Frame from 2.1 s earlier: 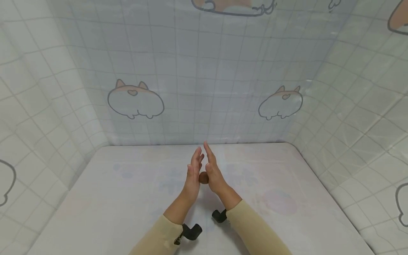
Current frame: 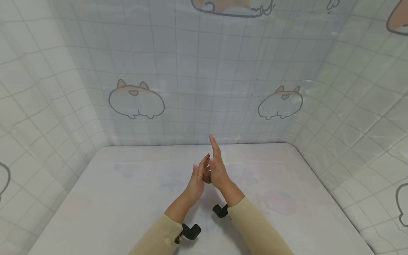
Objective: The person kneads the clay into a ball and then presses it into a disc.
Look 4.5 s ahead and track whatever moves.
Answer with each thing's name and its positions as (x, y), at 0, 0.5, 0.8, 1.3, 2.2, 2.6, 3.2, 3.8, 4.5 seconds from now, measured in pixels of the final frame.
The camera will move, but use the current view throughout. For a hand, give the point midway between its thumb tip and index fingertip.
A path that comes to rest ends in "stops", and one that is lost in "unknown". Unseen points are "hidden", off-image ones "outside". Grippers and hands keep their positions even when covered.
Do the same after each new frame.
left hand: (197, 159) (191, 155) (189, 150) (187, 149) (194, 159) (194, 162) (187, 157) (187, 153) (195, 159)
right hand: (206, 149) (205, 152) (201, 157) (201, 164) (206, 156) (207, 155) (201, 163) (203, 166) (209, 152)

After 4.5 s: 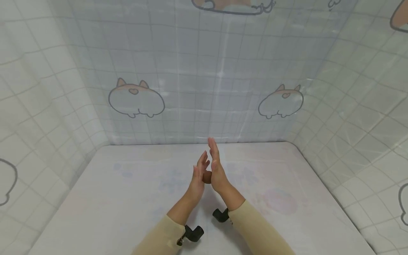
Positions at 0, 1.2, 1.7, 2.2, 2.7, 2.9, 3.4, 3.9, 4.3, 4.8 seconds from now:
brown clay ball: (207, 177) (207, 179) (206, 178) (201, 178) (203, 174) (204, 173) (205, 174) (203, 174) (199, 176) (202, 179)
left hand: (195, 158) (195, 155) (191, 154) (186, 149) (192, 150) unknown
right hand: (208, 151) (207, 158) (204, 158) (199, 163) (203, 152) (204, 148) (203, 148) (201, 155) (198, 162) (201, 158)

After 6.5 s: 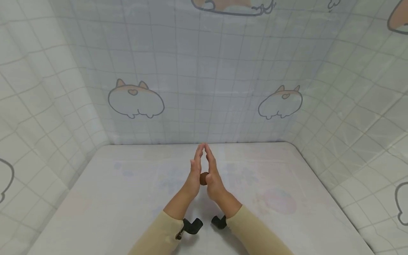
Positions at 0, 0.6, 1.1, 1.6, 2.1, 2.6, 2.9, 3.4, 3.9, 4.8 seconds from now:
left hand: (191, 151) (194, 155) (195, 158) (193, 157) (188, 152) (185, 151) (187, 152) (196, 157) (192, 154) (183, 150)
right hand: (203, 162) (205, 154) (207, 149) (207, 151) (202, 159) (199, 165) (200, 164) (207, 152) (204, 155) (199, 166)

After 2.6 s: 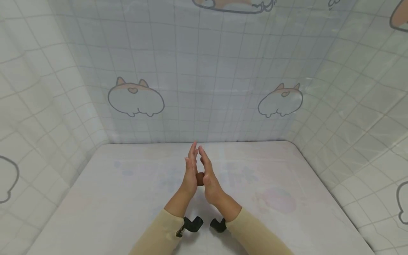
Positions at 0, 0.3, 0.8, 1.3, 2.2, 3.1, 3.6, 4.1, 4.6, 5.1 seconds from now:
left hand: (185, 149) (187, 150) (195, 155) (191, 153) (183, 148) (193, 156) (187, 153) (186, 152) (191, 155) (190, 155)
right hand: (199, 163) (200, 162) (207, 150) (204, 153) (199, 164) (201, 160) (199, 157) (199, 159) (202, 156) (203, 156)

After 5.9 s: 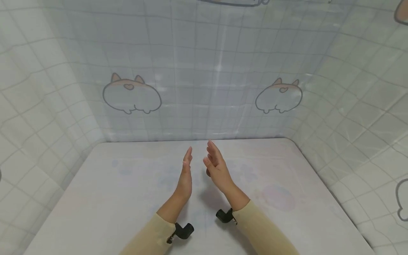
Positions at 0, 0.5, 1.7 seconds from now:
right hand: (202, 150) (201, 165) (221, 169)

